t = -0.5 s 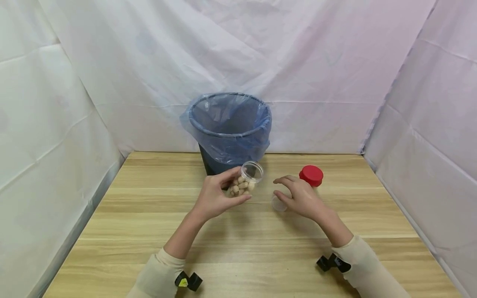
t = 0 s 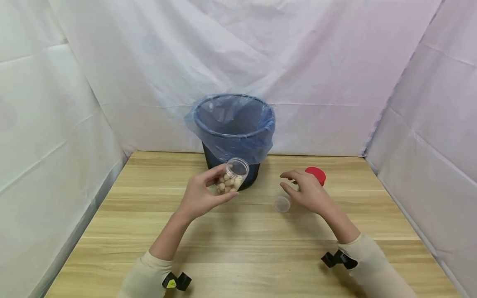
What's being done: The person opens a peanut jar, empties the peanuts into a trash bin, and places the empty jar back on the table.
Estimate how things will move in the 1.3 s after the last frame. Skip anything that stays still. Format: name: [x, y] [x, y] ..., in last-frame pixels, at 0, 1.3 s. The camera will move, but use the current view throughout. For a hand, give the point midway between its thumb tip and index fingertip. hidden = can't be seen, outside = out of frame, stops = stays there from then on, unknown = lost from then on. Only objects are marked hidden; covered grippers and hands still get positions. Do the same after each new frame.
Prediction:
clear plastic jar: [232, 177] [203, 168]
left hand: [233, 181] [206, 170]
right hand: [281, 182] [286, 130]

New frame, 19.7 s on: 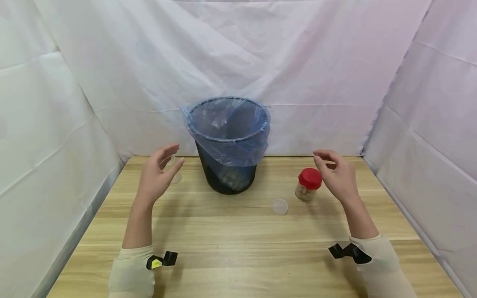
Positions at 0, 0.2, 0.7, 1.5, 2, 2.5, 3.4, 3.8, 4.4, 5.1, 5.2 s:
peanut jar with red lid: [307, 186] [307, 186] [307, 186] [307, 186] [307, 186] [307, 186] [307, 186] [307, 186] [307, 185] [297, 182] [295, 181]
red screw lid: [310, 178] [310, 178] [310, 178] [310, 178] [310, 178] [310, 178] [310, 178] [310, 178] [310, 178] [301, 176] [299, 176]
left hand: [179, 152] [179, 154] [189, 168] [240, 197] [271, 195] [285, 183] [308, 185] [312, 187] [312, 187] [302, 185] [300, 185]
right hand: [316, 155] [320, 155] [326, 153] stops

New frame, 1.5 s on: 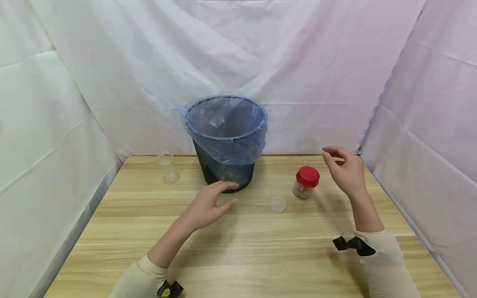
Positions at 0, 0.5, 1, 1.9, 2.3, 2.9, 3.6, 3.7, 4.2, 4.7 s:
peanut jar with red lid: [305, 185] [305, 185] [305, 185] [304, 184] [304, 183] [304, 183] [295, 179] [293, 179] [286, 184] [276, 189]
red screw lid: [308, 175] [308, 175] [308, 175] [308, 175] [308, 176] [308, 175] [299, 174] [297, 174] [293, 179] [284, 184]
left hand: [238, 195] [269, 193] [283, 181] [306, 183] [309, 185] [309, 185] [300, 183] [298, 183] [292, 186] [282, 191]

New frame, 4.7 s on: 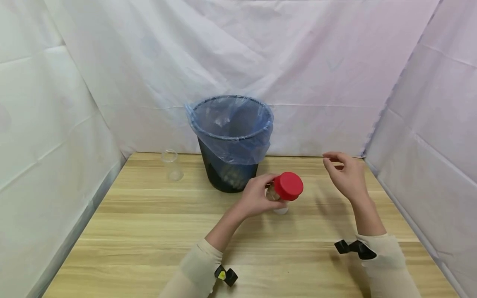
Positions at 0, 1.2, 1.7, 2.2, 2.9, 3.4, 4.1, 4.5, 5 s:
right hand: [325, 157] [289, 175] [282, 182] [284, 181] [285, 187] [286, 183] stops

